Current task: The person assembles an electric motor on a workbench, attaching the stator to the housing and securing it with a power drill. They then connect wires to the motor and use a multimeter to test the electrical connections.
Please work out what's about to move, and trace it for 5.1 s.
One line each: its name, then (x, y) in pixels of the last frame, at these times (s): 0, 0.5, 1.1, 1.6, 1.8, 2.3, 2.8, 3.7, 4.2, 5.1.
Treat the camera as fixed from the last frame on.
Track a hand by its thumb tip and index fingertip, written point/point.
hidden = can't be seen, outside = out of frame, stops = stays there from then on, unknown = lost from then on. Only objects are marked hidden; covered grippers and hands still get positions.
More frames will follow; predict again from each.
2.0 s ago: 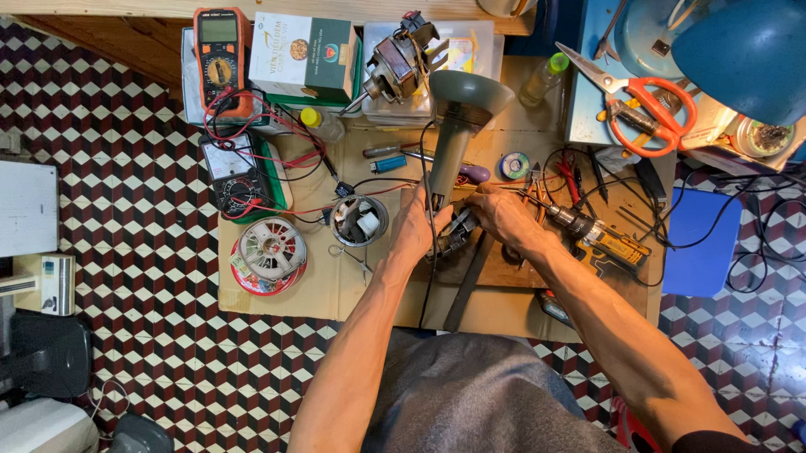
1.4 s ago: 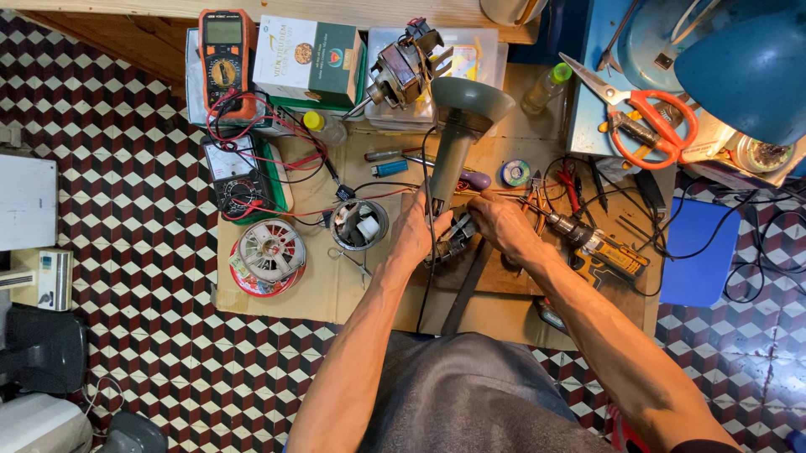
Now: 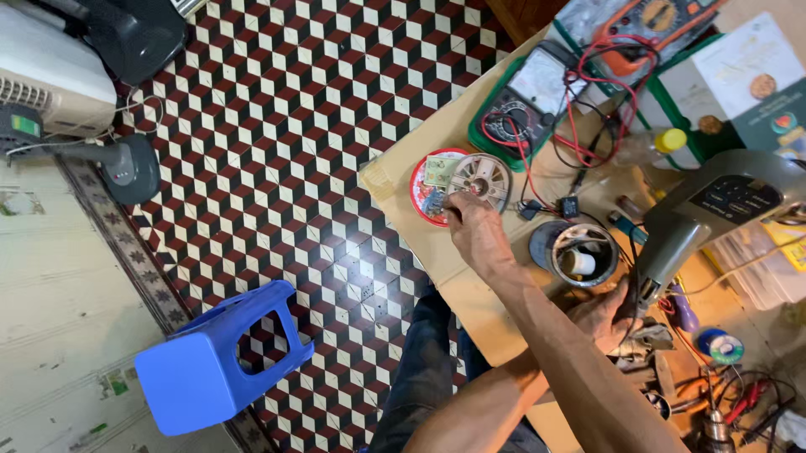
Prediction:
gray fan stand with control panel base: (686, 229) (705, 219) (664, 208) (671, 215) (685, 230) (678, 244) (665, 239) (743, 435) (669, 447) (630, 447)
electric fan motor with wires: (636, 349) (636, 349) (624, 338) (619, 342) (639, 353) (659, 358) (659, 358) (659, 358) (617, 338) (634, 329)
left hand: (632, 323)/(622, 279) (647, 310)/(638, 278) (609, 269)/(610, 268) (655, 312)/(621, 287) (653, 330)/(628, 299) (644, 328)/(641, 310) (647, 320)/(639, 303) (657, 421)/(702, 401) (599, 371)/(602, 331) (632, 344)/(646, 295)
right hand: (447, 213)/(446, 204) (454, 237)/(445, 223) (686, 343)/(670, 341) (656, 323)/(646, 324) (668, 341)/(648, 333) (674, 380)/(654, 374) (639, 370)/(618, 361) outside/(646, 429) (650, 414)/(617, 398) (628, 409)/(617, 383)

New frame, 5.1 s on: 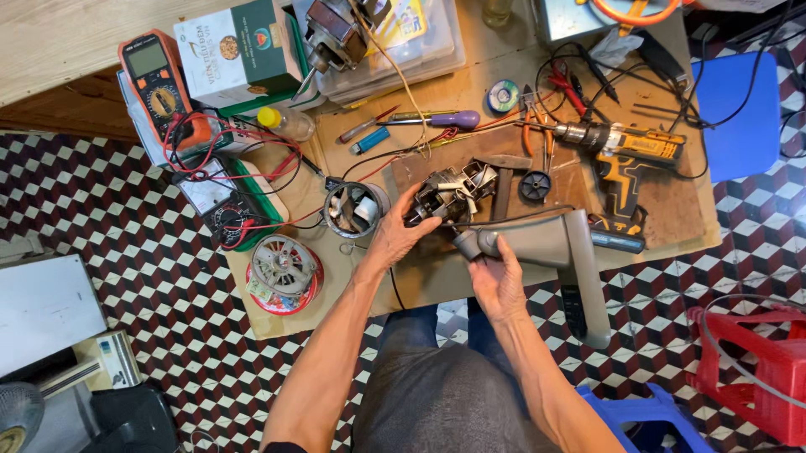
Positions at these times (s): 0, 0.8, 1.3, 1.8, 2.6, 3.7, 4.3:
gray fan stand with control panel base: (552, 242) (541, 250) (546, 253) (546, 253) (533, 270) (483, 291) (475, 285)
black power cord: (529, 216) (529, 216) (608, 335) (684, 314) hidden hidden hidden
left hand: (438, 221)/(416, 184) (391, 248)/(387, 225) (536, 355)/(542, 338) (589, 337)/(573, 320) (477, 256)/(459, 244) (451, 224)/(440, 213) (458, 218)/(437, 208)
right hand: (501, 240)/(487, 232) (495, 247)/(478, 244) (600, 287)/(555, 285) (711, 269)/(709, 245) (520, 273)/(519, 233) (461, 275)/(476, 233) (486, 209)/(482, 216)

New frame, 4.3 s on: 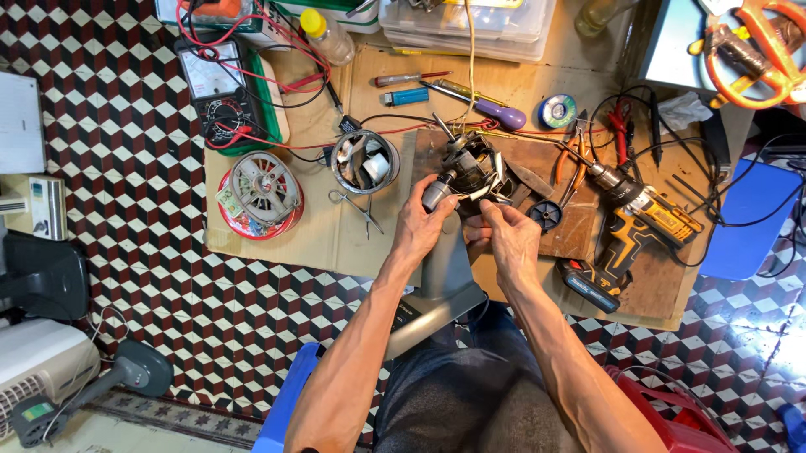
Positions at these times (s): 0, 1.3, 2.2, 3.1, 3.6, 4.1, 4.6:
gray fan stand with control panel base: (441, 277) (435, 263) (423, 257) (404, 263) stops
left hand: (454, 198)/(437, 177) (453, 202)/(440, 179) (436, 195)/(430, 175) (453, 186)/(447, 173) (456, 221)/(447, 205) (464, 189)/(454, 177) (459, 185)/(452, 182)
right hand: (487, 202)/(478, 207) (480, 206)/(475, 212) (540, 211)/(528, 214) (486, 208)/(490, 199) (484, 217)/(492, 207) (529, 215)/(523, 208) (513, 195)/(508, 189)

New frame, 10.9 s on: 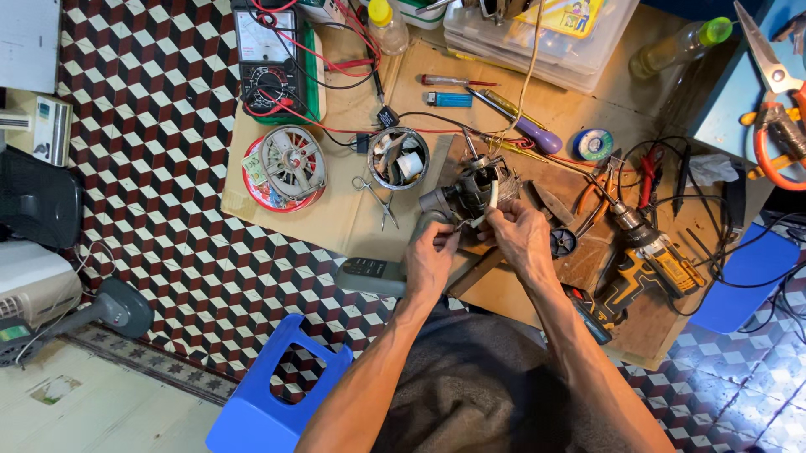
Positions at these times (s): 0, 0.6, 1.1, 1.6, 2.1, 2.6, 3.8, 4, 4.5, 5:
left hand: (457, 236)/(451, 231) (474, 246)/(472, 235) (453, 218)/(454, 212) (456, 215)/(453, 210) (503, 197)/(483, 194) (492, 202)/(476, 203) (480, 226)/(474, 213) (480, 226)/(473, 216) (468, 222)/(465, 211) (479, 221)/(475, 208)
right hand: (491, 208)/(490, 213) (491, 217)/(493, 217) (497, 210)/(491, 215) (490, 215)/(490, 217) (487, 222)/(486, 216) (498, 197)/(506, 192) (490, 202)/(486, 217) (491, 199)/(489, 219) (494, 198)/(486, 210) (499, 197)/(493, 207)

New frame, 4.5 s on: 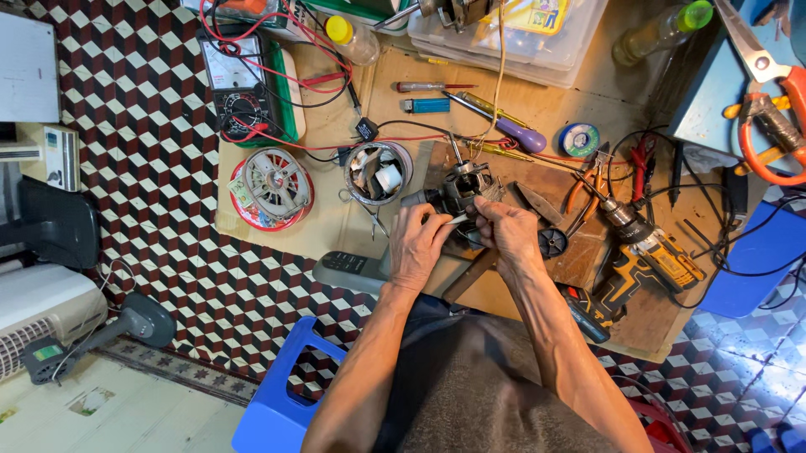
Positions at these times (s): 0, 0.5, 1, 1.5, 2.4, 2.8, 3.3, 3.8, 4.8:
gray fan stand with control panel base: (385, 264) (385, 264) (385, 264) (385, 264) (385, 264) (385, 264) (385, 264) (385, 264) (435, 286)
electric fan motor with wires: (469, 190) (471, 192) (474, 193) (474, 193) (485, 195) (486, 190) (478, 187) (482, 192) (544, 221)
round metal can of spare parts: (378, 171) (378, 171) (378, 171) (378, 171) (378, 171) (378, 171) (378, 171) (373, 167) (420, 184)
left hand: (452, 227)/(448, 215) (463, 226)/(458, 212) (461, 227)/(458, 219) (458, 226)/(456, 216) (459, 221)/(457, 219) (469, 213)/(469, 211) (373, 216)/(372, 204) (357, 176)/(353, 154) (401, 191)/(401, 165)
right hand: (478, 199)/(472, 211) (484, 197)/(478, 208) (484, 199)/(478, 208) (490, 199)/(481, 207) (473, 223)/(473, 217) (482, 211)/(475, 218) (503, 210)/(508, 202) (455, 232)/(524, 179) (516, 245)/(590, 221)

